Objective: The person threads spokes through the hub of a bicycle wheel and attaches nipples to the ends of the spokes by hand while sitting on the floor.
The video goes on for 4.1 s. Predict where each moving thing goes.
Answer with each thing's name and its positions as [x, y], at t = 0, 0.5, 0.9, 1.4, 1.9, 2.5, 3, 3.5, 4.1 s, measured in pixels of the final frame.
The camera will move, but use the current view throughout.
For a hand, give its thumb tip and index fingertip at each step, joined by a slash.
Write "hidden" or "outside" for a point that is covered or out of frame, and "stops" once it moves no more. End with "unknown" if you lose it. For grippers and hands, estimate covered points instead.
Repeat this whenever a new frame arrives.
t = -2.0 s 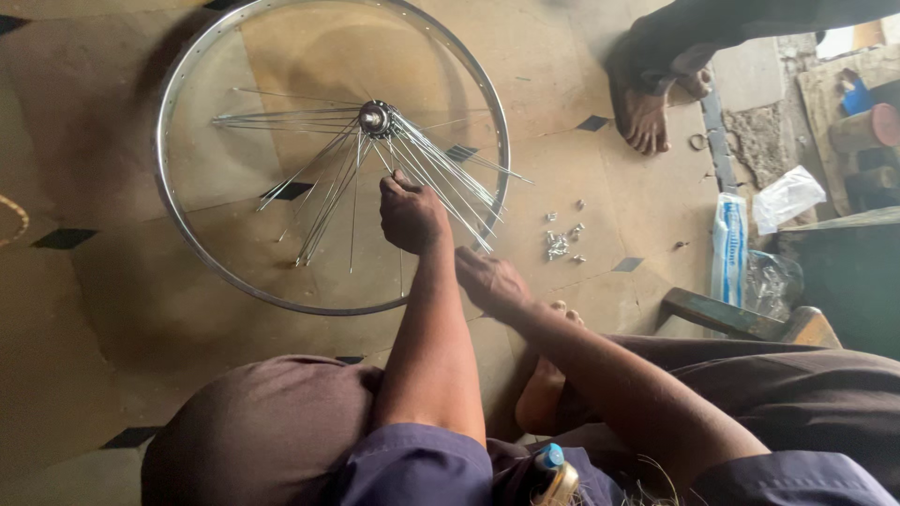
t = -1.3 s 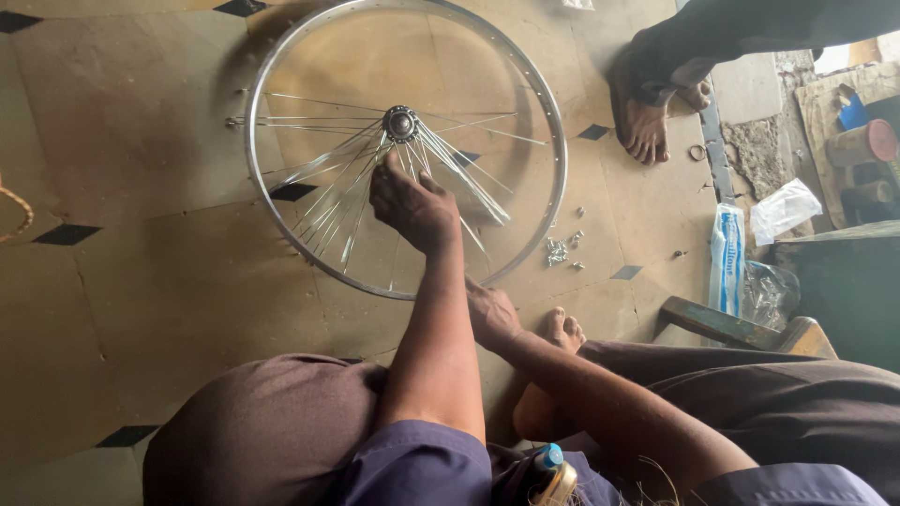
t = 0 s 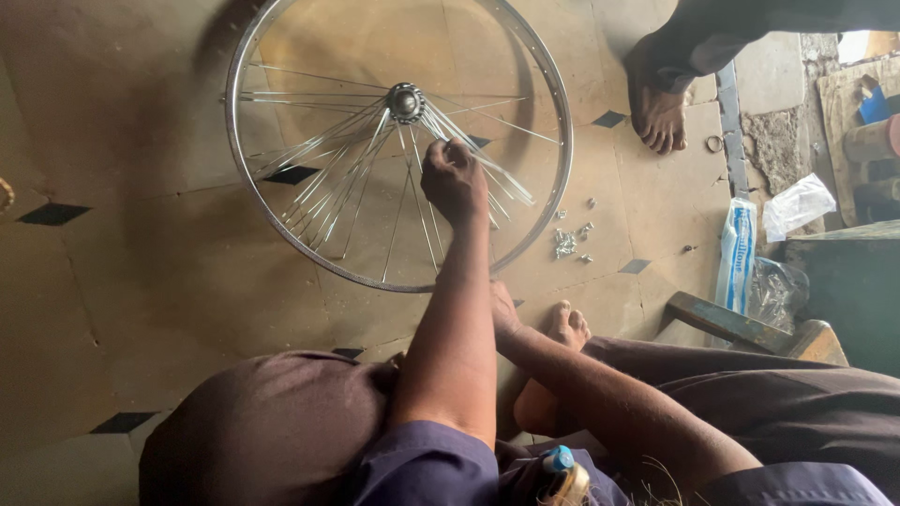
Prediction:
left hand: [451, 142]/[448, 146] [459, 143]/[441, 144] [439, 139]/[437, 151] [470, 123]/[459, 136] [489, 183]/[492, 168] [490, 180]/[486, 168] [499, 170]/[486, 136] [480, 128]/[479, 128] [469, 113]/[486, 140]
right hand: [451, 306]/[450, 296] [452, 309]/[454, 301] [451, 311]/[460, 301] [453, 311]/[458, 302] [452, 301]/[449, 272] [453, 297]/[457, 281] [456, 297]/[455, 276] [452, 301]/[449, 271] [453, 300]/[448, 270]

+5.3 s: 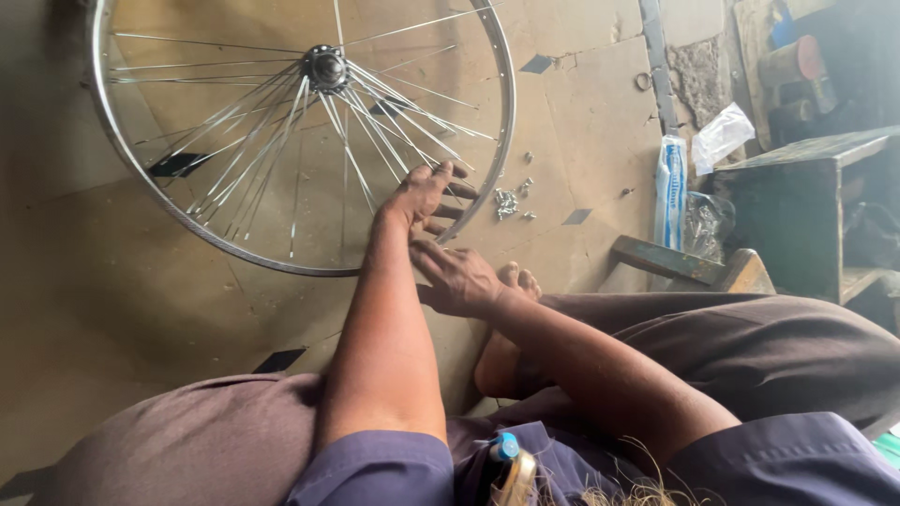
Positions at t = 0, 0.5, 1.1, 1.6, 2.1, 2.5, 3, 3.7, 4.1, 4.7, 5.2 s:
bicycle wheel with hub and spokes: [321, 73] [323, 91] [322, 91] [326, 94] [332, 96] [336, 99] [346, 105] [344, 99] [348, 85] [342, 77] [339, 73]
left hand: [448, 164]/[460, 180] [454, 173]/[447, 184] [449, 177]/[458, 184] [452, 178]/[464, 186] [458, 178]/[462, 187] [463, 176]/[466, 186] [468, 183]/[465, 192] [477, 189]/[474, 193] [469, 182]/[458, 192] [464, 188]/[455, 195] [457, 193]/[455, 201]
right hand: [420, 294]/[414, 257] [501, 224]/[498, 214] [489, 208]/[490, 206] [479, 213]/[475, 205] [488, 199]/[481, 195] [497, 198]/[490, 194] [511, 208]/[506, 196] [502, 217]/[508, 202] [483, 218]/[475, 212] [479, 214]/[473, 207] [474, 216]/[467, 207]

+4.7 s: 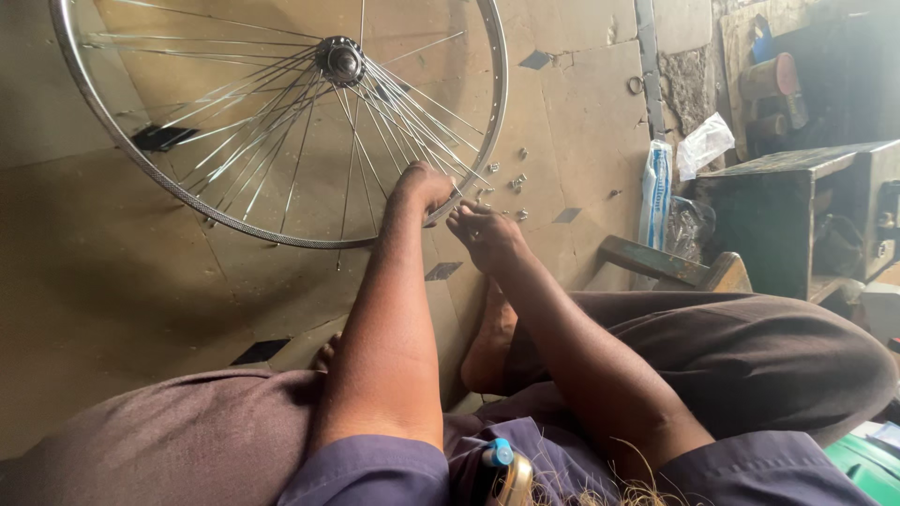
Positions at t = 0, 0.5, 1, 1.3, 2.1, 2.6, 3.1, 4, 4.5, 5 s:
left hand: [452, 183]/[443, 190] [445, 187]/[442, 196] [451, 189]/[451, 190] [455, 192]/[452, 192] [450, 194]/[444, 189] [467, 130]/[448, 119] [463, 121]/[433, 70] [442, 173]/[438, 175] [437, 179]/[434, 184] [448, 161]/[444, 153]
right hand: [466, 210]/[460, 202] [461, 211]/[454, 202] [466, 208]/[463, 202] [467, 202]/[463, 198] [486, 191]/[455, 196] [492, 188]/[446, 196] [488, 186]/[443, 207] [483, 208]/[442, 230] [490, 210]/[445, 232] [471, 213]/[444, 231]

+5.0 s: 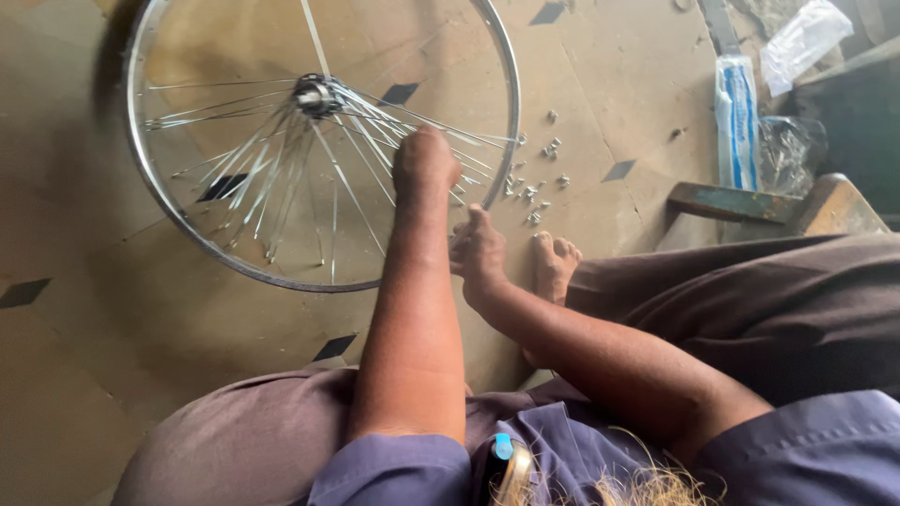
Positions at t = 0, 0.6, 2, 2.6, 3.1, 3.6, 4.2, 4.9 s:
bicycle wheel with hub and spokes: [318, 100] [294, 107] [315, 103] [308, 107] [308, 107] [310, 107] [310, 108] [294, 111]
left hand: [441, 158]/[436, 151] [473, 184]/[465, 183] [480, 183]/[464, 173] [481, 189]/[462, 176] [482, 193]/[462, 179] [480, 193]/[464, 180] [477, 193]/[466, 184] [459, 199]/[454, 193]
right hand: [477, 203]/[458, 226] [490, 189]/[476, 212] [477, 204]/[478, 196] [482, 198]/[479, 192] [497, 194]/[487, 195] [496, 181]/[489, 188] [498, 190]/[487, 190] [467, 203]/[461, 188]

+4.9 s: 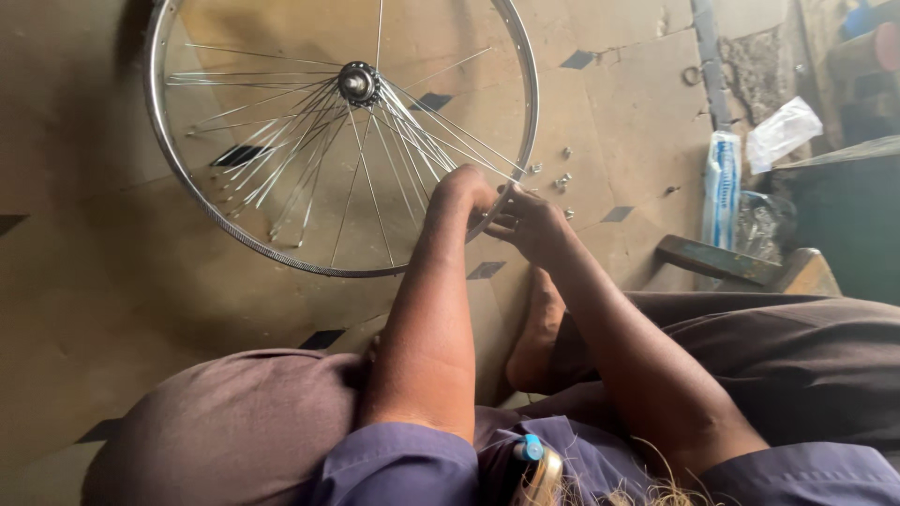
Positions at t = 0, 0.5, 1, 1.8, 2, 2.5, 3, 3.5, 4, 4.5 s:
bicycle wheel with hub and spokes: [354, 87] [364, 71] [380, 68] [371, 76] [375, 84] [377, 80] [375, 77] [372, 79] [382, 89] [377, 84]
left hand: [485, 207]/[479, 201] [447, 206]/[435, 199] [415, 123]/[403, 125] [429, 113]/[405, 110] [443, 85]/[450, 119] [432, 115]/[404, 112] [441, 102]/[428, 112] [434, 96]/[417, 98] [441, 76]/[418, 57] [426, 107]/[428, 112]
right hand: [501, 210]/[495, 196] [457, 233]/[454, 230] [472, 214]/[459, 222] [484, 207]/[456, 231] [488, 215]/[459, 235] [470, 219]/[466, 222] [479, 213]/[469, 229] [487, 213]/[461, 236] [492, 219]/[457, 243] [444, 257]/[461, 224]

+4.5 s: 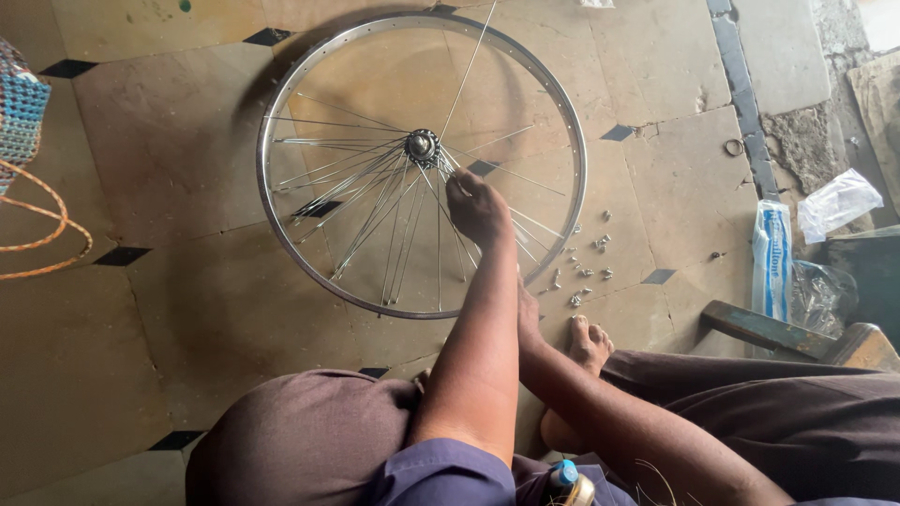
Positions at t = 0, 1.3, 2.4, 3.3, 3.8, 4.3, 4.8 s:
left hand: [463, 172]/[466, 175] [475, 154]/[487, 154] [494, 170]/[494, 174] [466, 158]/[463, 166] [472, 180]/[451, 179] [514, 178]/[516, 162] [517, 175]/[507, 150]
right hand: [475, 306]/[492, 276] [520, 282]/[517, 284] [491, 292]/[500, 289] [484, 296]/[492, 295] [483, 299]/[495, 294] [522, 274]/[508, 284] [530, 268]/[521, 275]

